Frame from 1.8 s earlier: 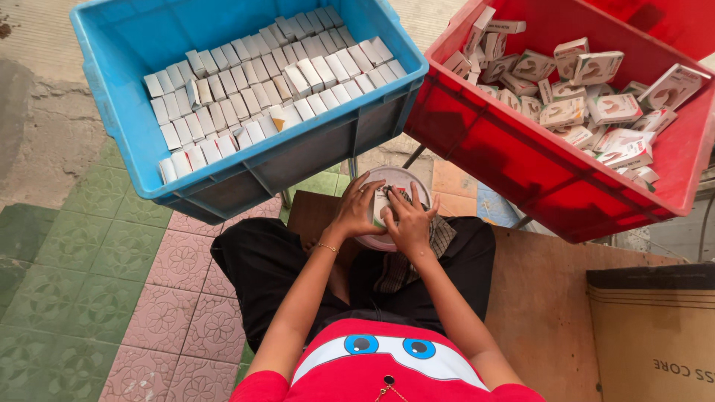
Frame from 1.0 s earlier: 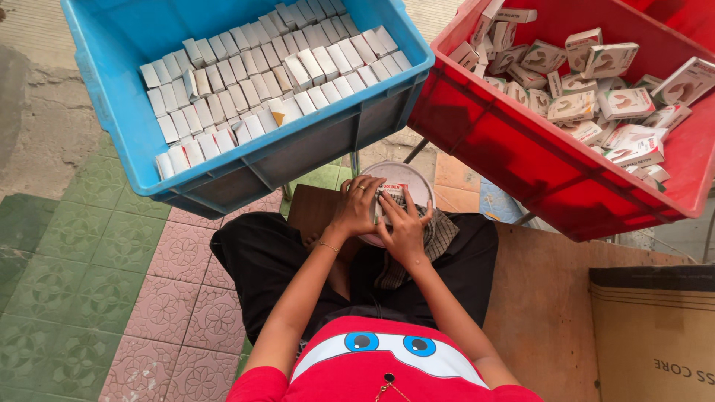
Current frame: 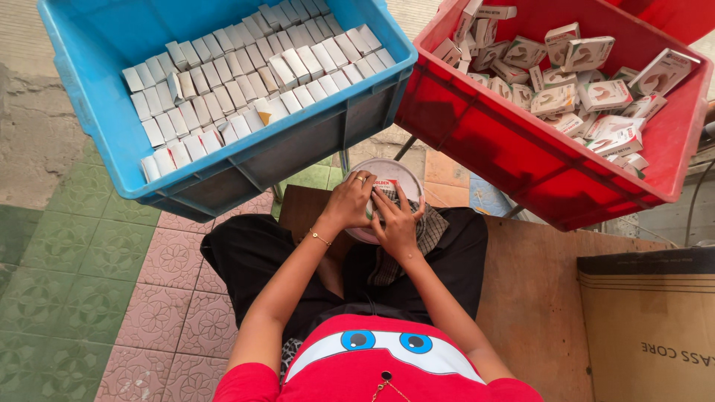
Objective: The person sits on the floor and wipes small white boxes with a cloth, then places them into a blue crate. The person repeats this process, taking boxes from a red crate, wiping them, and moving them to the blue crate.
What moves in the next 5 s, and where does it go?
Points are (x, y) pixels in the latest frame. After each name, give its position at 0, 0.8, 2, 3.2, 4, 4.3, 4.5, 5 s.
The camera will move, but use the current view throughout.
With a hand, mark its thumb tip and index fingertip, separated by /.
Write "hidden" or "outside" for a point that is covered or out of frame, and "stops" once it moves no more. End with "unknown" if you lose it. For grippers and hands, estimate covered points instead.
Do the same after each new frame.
left hand: (370, 215)/(375, 177) (373, 213)/(375, 178) (380, 226)/(377, 177) (382, 225)/(382, 177) (386, 229)/(382, 179) (380, 225)/(380, 179) stops
right hand: (374, 214)/(371, 194) (375, 211)/(374, 192) (382, 207)/(383, 190) (383, 224)/(378, 208) (376, 212)/(377, 190) (378, 207)/(383, 181) (380, 228)/(377, 205) (383, 207)/(389, 184)

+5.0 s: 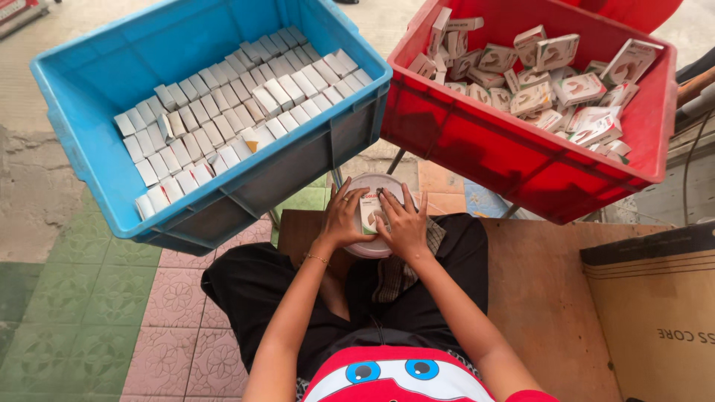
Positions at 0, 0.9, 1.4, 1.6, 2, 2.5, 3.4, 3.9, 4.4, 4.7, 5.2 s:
checkered cloth: (428, 240) (425, 239) (424, 233) (410, 257) (400, 254) (421, 236) (404, 259) (411, 245) (417, 241) (406, 251) (418, 238)
left hand: (376, 240)/(370, 191) (375, 239)/(369, 191) (371, 242)/(368, 191) (383, 244)/(373, 185) (395, 234)/(378, 186) (384, 236)/(369, 184) (383, 240)/(373, 189) stops
right hand: (376, 219)/(380, 196) (366, 244)/(361, 225) (393, 238)/(384, 231) (407, 217)/(399, 211) (403, 208)/(397, 202) (378, 226)/(362, 213) (381, 216)/(368, 201) (373, 243)/(365, 233) (384, 216)/(368, 202) (387, 210)/(369, 196) (376, 248)/(358, 231)

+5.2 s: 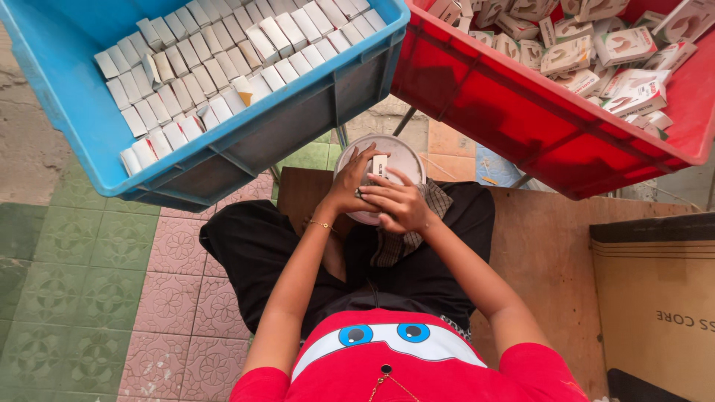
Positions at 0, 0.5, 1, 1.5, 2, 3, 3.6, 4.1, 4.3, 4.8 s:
checkered cloth: (425, 210) (405, 228) (421, 211) (412, 226) (408, 228) (407, 229) (420, 214) stops
left hand: (385, 209)/(385, 155) (385, 210)/(380, 155) (384, 211)/(384, 155) (383, 213)/(382, 157) (385, 212)/(384, 156) (385, 216)/(383, 158) (384, 214)/(383, 158) (382, 205)/(373, 151) (372, 208)/(365, 149) (376, 201)/(366, 157)
right hand: (379, 218)/(360, 198) (390, 188)/(373, 164) (374, 214)/(356, 197) (385, 203)/(371, 170) (387, 208)/(368, 185) (395, 202)/(373, 185) (382, 215)/(364, 196) (379, 207)/(369, 179) (374, 204)/(369, 176) (354, 211)/(352, 186)

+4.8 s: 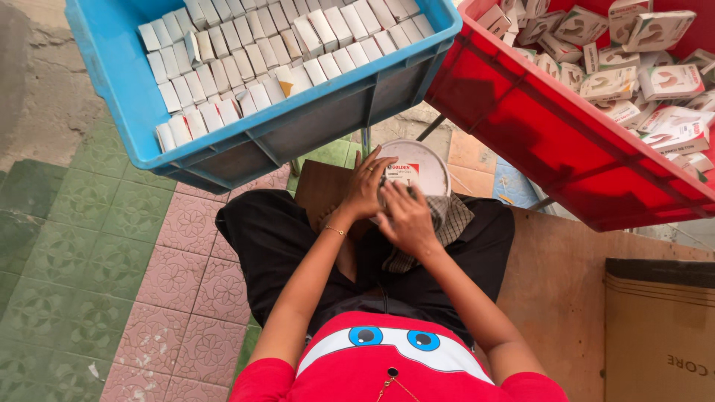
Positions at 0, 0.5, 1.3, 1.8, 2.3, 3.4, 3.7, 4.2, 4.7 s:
right hand: (377, 214)/(379, 189) (397, 198)/(395, 176) (392, 202)/(400, 172) (394, 196)/(394, 174) (398, 197)/(399, 177) (387, 213)/(384, 193) (389, 196)/(395, 170) (395, 203)/(397, 180) (390, 216)/(391, 195)

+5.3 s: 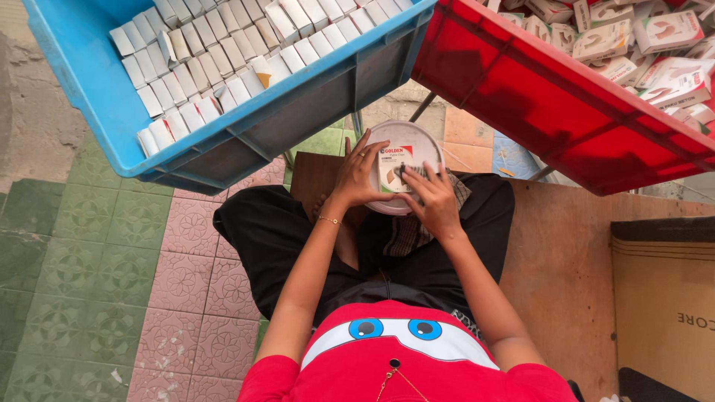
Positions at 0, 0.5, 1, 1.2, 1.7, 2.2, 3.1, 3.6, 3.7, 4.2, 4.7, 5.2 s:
small white printed box: (394, 169) (405, 171) (404, 167) (406, 160) (409, 172) (405, 164) (398, 168) (395, 155) (396, 153) (390, 157) stops
checkered cloth: (447, 201) (433, 215) (435, 222) (439, 210) (424, 224) (427, 220) (451, 201) (449, 201) (448, 197) (447, 197) (423, 209) (415, 199)
left hand: (397, 201)/(390, 145) (418, 203)/(414, 136) (408, 200)/(407, 143) (406, 195)/(406, 143) (411, 202)/(411, 142) (406, 199)/(408, 143) (397, 198)/(401, 140) (390, 191)/(379, 140) (389, 189)/(380, 139) (386, 192)/(379, 140) (381, 195)/(378, 141) (400, 171)/(370, 141)
right hand: (399, 195)/(402, 176) (446, 169)/(442, 162) (409, 190)/(400, 166) (404, 207)/(389, 184) (426, 179)/(407, 164) (411, 195)/(395, 180) (402, 190)/(398, 155) (388, 188)/(387, 162) (374, 202)/(378, 172) (380, 168)/(394, 135) (421, 150)/(427, 135) (398, 162)/(406, 141)

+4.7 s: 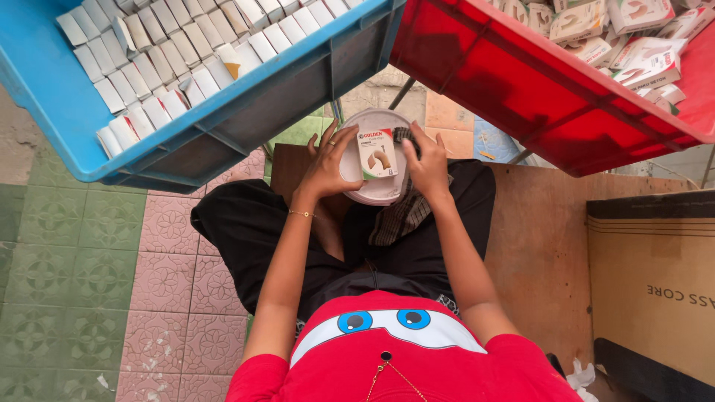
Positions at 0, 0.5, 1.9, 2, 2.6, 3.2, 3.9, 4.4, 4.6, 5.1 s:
small white printed box: (377, 153) (372, 151) (236, 3) (237, 3) (236, 11) (230, 10) (230, 10) hidden hidden hidden
left hand: (364, 188)/(358, 132) (382, 163)/(350, 132) outside outside outside outside outside outside outside outside
right hand: (402, 141)/(407, 125) (379, 154)/(387, 131) outside outside (231, 25)/(247, 36) outside outside outside outside/(626, 4) outside

